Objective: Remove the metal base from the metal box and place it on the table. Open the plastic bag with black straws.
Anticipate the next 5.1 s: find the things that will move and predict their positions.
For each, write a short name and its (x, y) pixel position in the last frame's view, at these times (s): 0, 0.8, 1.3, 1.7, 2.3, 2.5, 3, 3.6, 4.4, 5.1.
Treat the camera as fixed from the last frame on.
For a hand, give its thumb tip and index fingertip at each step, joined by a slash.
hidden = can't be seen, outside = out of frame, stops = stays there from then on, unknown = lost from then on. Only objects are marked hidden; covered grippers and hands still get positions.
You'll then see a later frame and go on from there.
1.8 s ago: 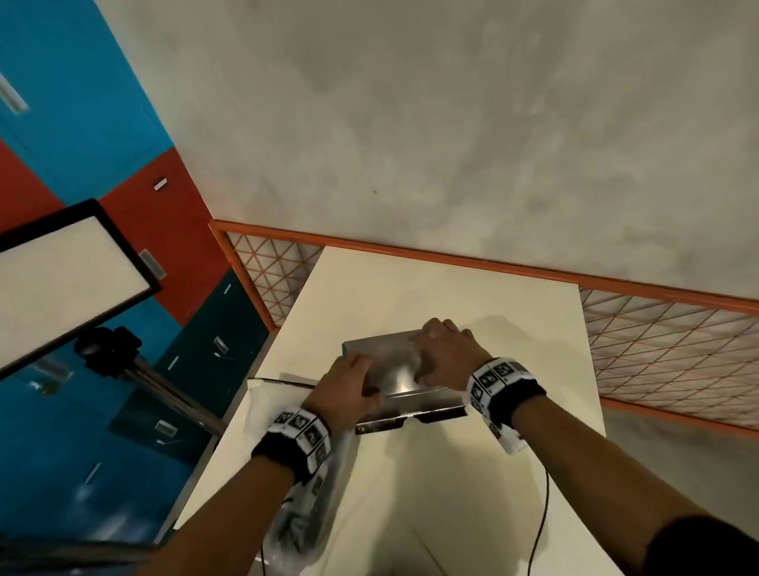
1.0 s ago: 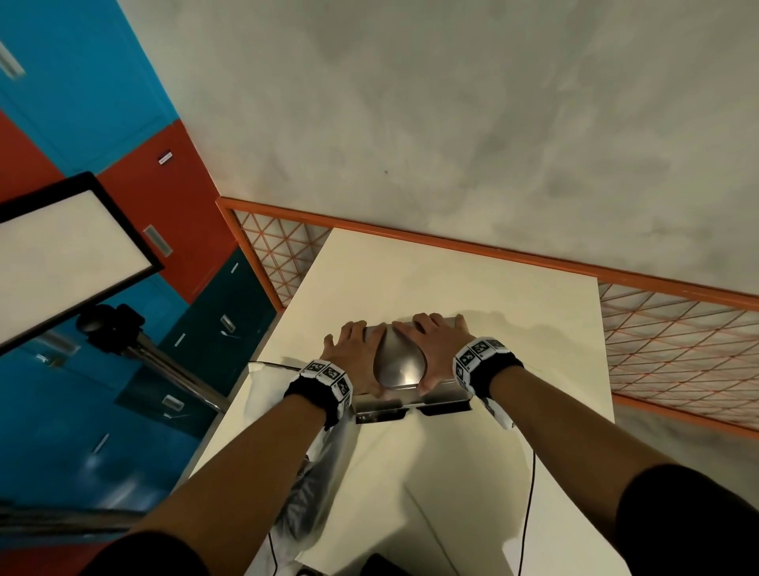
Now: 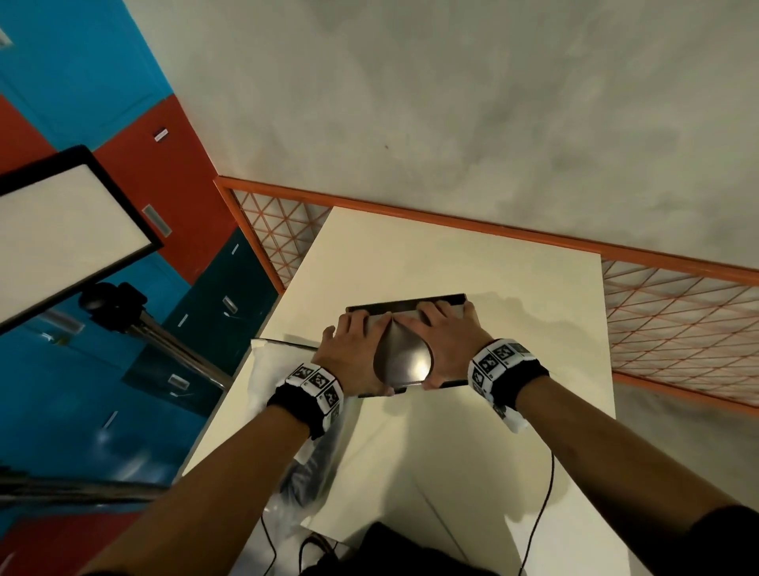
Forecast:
flat metal base plate: (408, 352) (436, 473) (456, 505) (459, 510) (461, 514) stops
translucent plastic zip bag: (296, 437) (296, 437) (296, 437) (296, 437) (296, 437) (296, 437) (296, 437) (267, 430) (261, 436) (258, 411)
bundle of black straws: (305, 469) (305, 469) (305, 469) (305, 469) (305, 469) (305, 469) (305, 469) (253, 452) (245, 447) (237, 420)
left hand: (394, 394)/(384, 316) (408, 522)/(412, 437) (423, 550)/(435, 462) (427, 555)/(439, 467) (430, 559)/(441, 473) (429, 559)/(441, 473) (429, 561)/(439, 473) (331, 419)/(333, 418) (298, 431)/(273, 404) (283, 408)/(272, 379)
right hand: (423, 391)/(399, 317) (462, 521)/(433, 435) (480, 558)/(454, 466) (485, 565)/(459, 471) (486, 565)/(462, 475) (486, 565)/(461, 476) (488, 566)/(463, 476) (367, 457)/(373, 443) (281, 416)/(295, 410) (297, 417)/(304, 383)

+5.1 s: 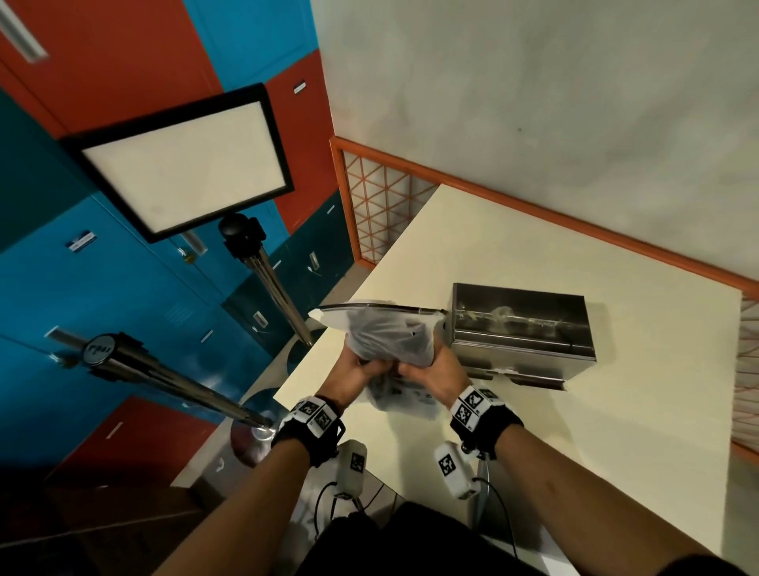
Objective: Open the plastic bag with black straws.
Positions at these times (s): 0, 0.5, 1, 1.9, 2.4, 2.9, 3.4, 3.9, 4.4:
translucent plastic zip bag: (394, 354) (416, 363) (420, 363) (435, 369) (442, 369) (446, 372) (447, 373) (445, 371) (437, 381)
bundle of black straws: (394, 354) (416, 368) (420, 366) (445, 376) (452, 376) (457, 379) (456, 376) (450, 374) (438, 383)
left hand: (393, 361)/(380, 332) (412, 344)/(405, 350) (415, 364)/(409, 369) (462, 325)/(472, 304) (471, 312)/(472, 306) (484, 309)/(481, 308) (466, 313)/(463, 314) (442, 314)/(440, 315) (440, 315)/(436, 320)
right hand: (399, 373)/(408, 344) (431, 339)/(428, 339) (443, 358)/(434, 349) (469, 318)/(456, 315) (493, 307)/(480, 320) (495, 307)/(486, 325) (504, 304)/(498, 326) (511, 301)/(504, 323) (455, 311)/(451, 317)

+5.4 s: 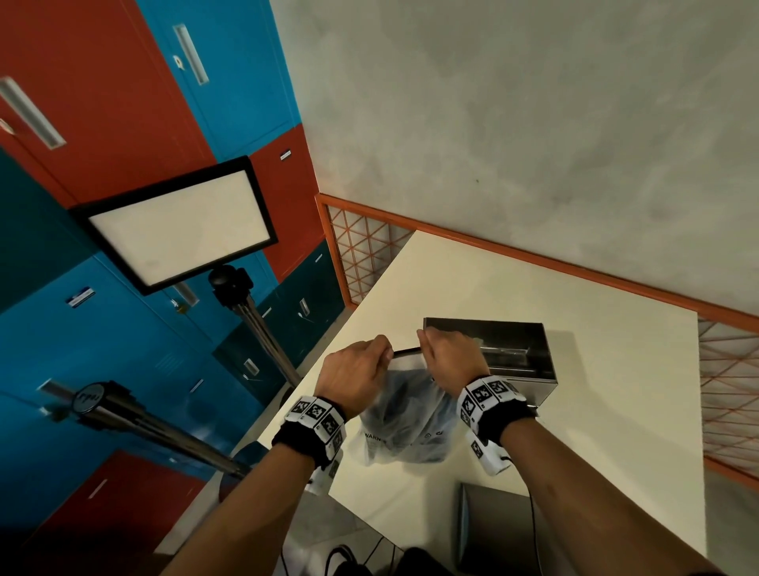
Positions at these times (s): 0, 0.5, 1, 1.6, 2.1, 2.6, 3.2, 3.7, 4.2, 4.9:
left hand: (387, 350)/(385, 353) (375, 352)/(372, 355) (370, 353)/(369, 356) (348, 355)/(349, 360) (345, 354)/(347, 359) (360, 351)/(361, 353) (350, 350)/(355, 356) (341, 355)/(347, 359) (351, 353)/(360, 347) (338, 347)/(351, 346)
right hand: (419, 333)/(430, 347) (413, 335)/(418, 344) (382, 353)/(388, 360) (392, 349)/(401, 361) (394, 348)/(400, 360) (370, 351)/(375, 358) (377, 348)/(380, 357) (379, 347)/(382, 356) (379, 350)/(369, 340) (391, 348)/(402, 350)

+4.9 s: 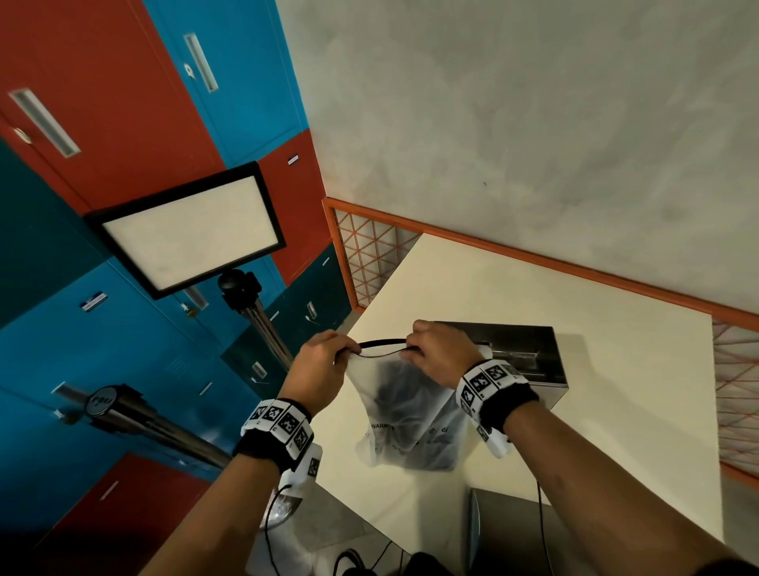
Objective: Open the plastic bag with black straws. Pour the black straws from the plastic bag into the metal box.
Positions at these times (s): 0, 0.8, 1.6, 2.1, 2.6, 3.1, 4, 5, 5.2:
translucent plastic zip bag: (409, 407) (401, 403) (403, 388) (398, 416) (408, 428) (411, 431) (426, 401) (415, 407) (417, 400)
bundle of black straws: (409, 407) (399, 409) (400, 363) (397, 397) (406, 414) (410, 414) (423, 378) (415, 382) (416, 372)
left hand: (346, 351)/(359, 350) (337, 342)/(340, 352) (353, 369)/(360, 339) (382, 367)/(382, 374) (380, 376)/(372, 397) (379, 386)/(385, 400) (390, 403)/(397, 381) (404, 409)/(417, 405) (394, 414)/(403, 393)
right hand: (400, 352)/(411, 354) (450, 331)/(462, 347) (439, 365)/(435, 357) (416, 381)/(426, 387) (436, 394)/(432, 405) (443, 404)/(441, 418) (443, 391)/(447, 412) (455, 423)/(443, 398) (456, 420)/(448, 394)

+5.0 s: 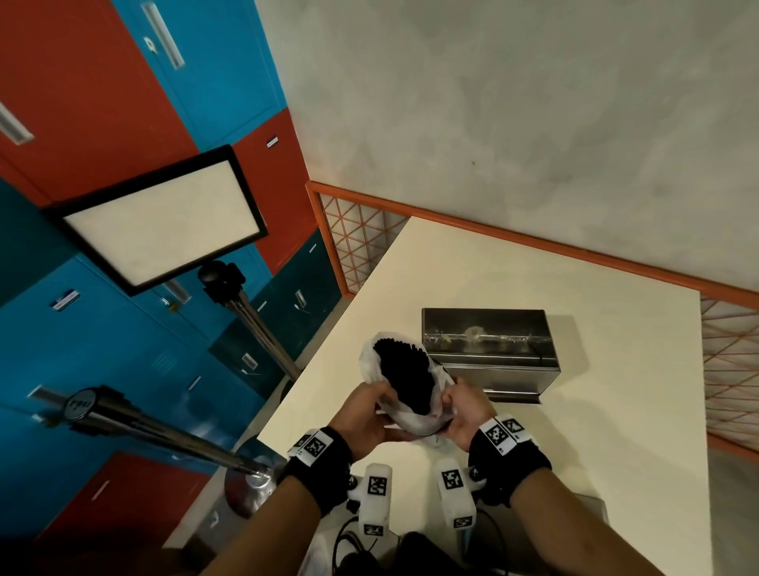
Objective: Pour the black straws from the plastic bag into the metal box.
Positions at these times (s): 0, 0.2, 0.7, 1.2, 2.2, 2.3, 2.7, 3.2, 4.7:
translucent plastic zip bag: (407, 398) (408, 391) (409, 409) (409, 418) (410, 420) (413, 416) (410, 418) (416, 430) (420, 410)
bundle of black straws: (406, 373) (407, 362) (410, 382) (409, 408) (418, 398) (416, 393) (408, 388) (403, 381) (407, 378)
left hand: (396, 401)/(409, 396) (385, 406)/(395, 384) (370, 366)/(367, 349) (361, 371)/(368, 378) (371, 396)/(381, 383) (367, 388)/(369, 383) (357, 388)/(366, 390) (385, 405)/(383, 416) (361, 404)/(373, 391)
right hand: (448, 413)/(435, 387) (448, 409)/(440, 383) (454, 408)/(444, 403) (452, 379)/(440, 382) (460, 400)/(448, 398) (477, 397)/(462, 392) (471, 399)/(460, 383) (459, 416)/(446, 398) (460, 415)/(455, 397)

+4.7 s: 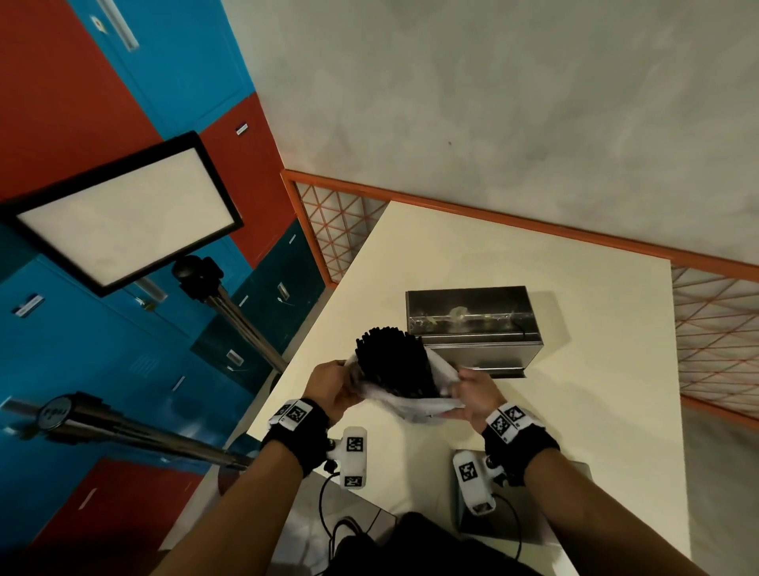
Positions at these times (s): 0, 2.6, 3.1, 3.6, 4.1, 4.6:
translucent plastic zip bag: (409, 392) (435, 388) (506, 321) (500, 325) stops
bundle of black straws: (394, 361) (415, 355) (460, 294) (453, 306) stops
left hand: (349, 390)/(361, 377) (419, 388)/(401, 321) (484, 318)/(448, 272) (472, 320)/(443, 294) (463, 340)/(447, 296) (453, 333)/(441, 295)
right hand: (449, 394)/(442, 377) (432, 379)/(428, 360) (487, 299)/(486, 267) (480, 309)/(480, 279) (482, 307)/(482, 279) (475, 311)/(478, 293)

